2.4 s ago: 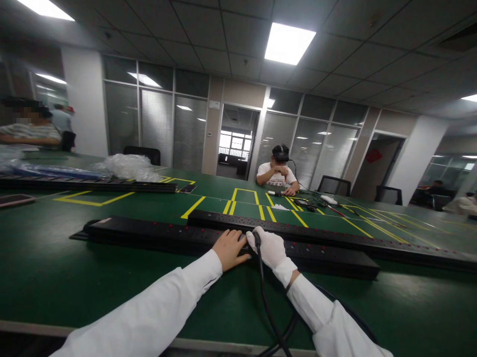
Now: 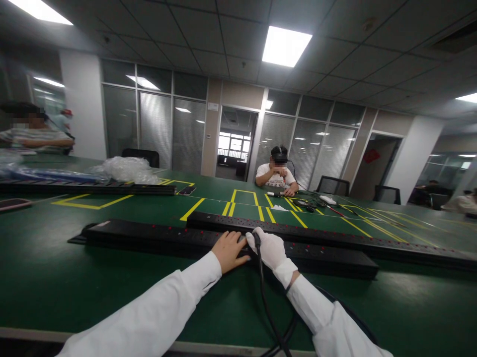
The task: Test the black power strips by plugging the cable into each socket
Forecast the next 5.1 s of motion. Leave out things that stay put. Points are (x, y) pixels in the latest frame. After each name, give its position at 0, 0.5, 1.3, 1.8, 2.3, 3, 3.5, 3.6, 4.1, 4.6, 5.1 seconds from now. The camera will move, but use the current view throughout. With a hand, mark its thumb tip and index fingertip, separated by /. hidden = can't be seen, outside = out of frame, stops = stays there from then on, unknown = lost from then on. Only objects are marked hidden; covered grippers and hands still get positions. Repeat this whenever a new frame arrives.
black power cable with plug: (256, 240) (259, 235) (258, 239) (264, 235) (267, 237) (271, 240) (270, 242) (271, 243) (256, 240) (252, 242) (251, 243)
long black power strip: (228, 247) (229, 246) (228, 247) (228, 246) (227, 247) (230, 246) (230, 247) (231, 247) (210, 247) stops
right hand: (249, 236)/(256, 235) (250, 232)/(255, 234) (251, 234)/(255, 234) (258, 229)/(258, 234) unknown

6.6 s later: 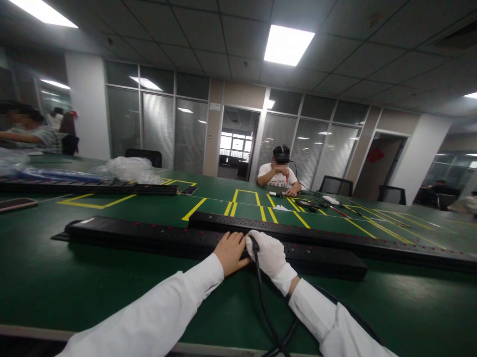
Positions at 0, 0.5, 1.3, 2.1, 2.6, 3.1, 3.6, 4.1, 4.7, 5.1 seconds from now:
black power cable with plug: (254, 244) (254, 244) (254, 244) (255, 244) (254, 244) (257, 240) (256, 242) (258, 240) (257, 241) (260, 236)

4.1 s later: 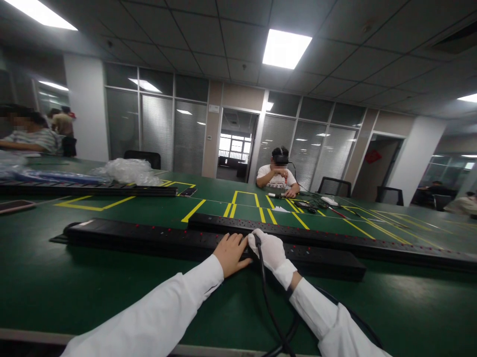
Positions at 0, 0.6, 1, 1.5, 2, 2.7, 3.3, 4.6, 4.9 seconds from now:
black power cable with plug: (257, 241) (256, 242) (259, 237) (258, 241) (261, 238) (262, 240) (277, 238) (271, 245) (271, 245)
right hand: (252, 236)/(254, 235) (252, 237)/(253, 236) (254, 233)/(255, 235) (252, 237)/(254, 235) (255, 233)/(257, 236) (256, 235)/(257, 234) (270, 234)/(269, 237) (265, 241)/(266, 240) (265, 241)/(267, 241)

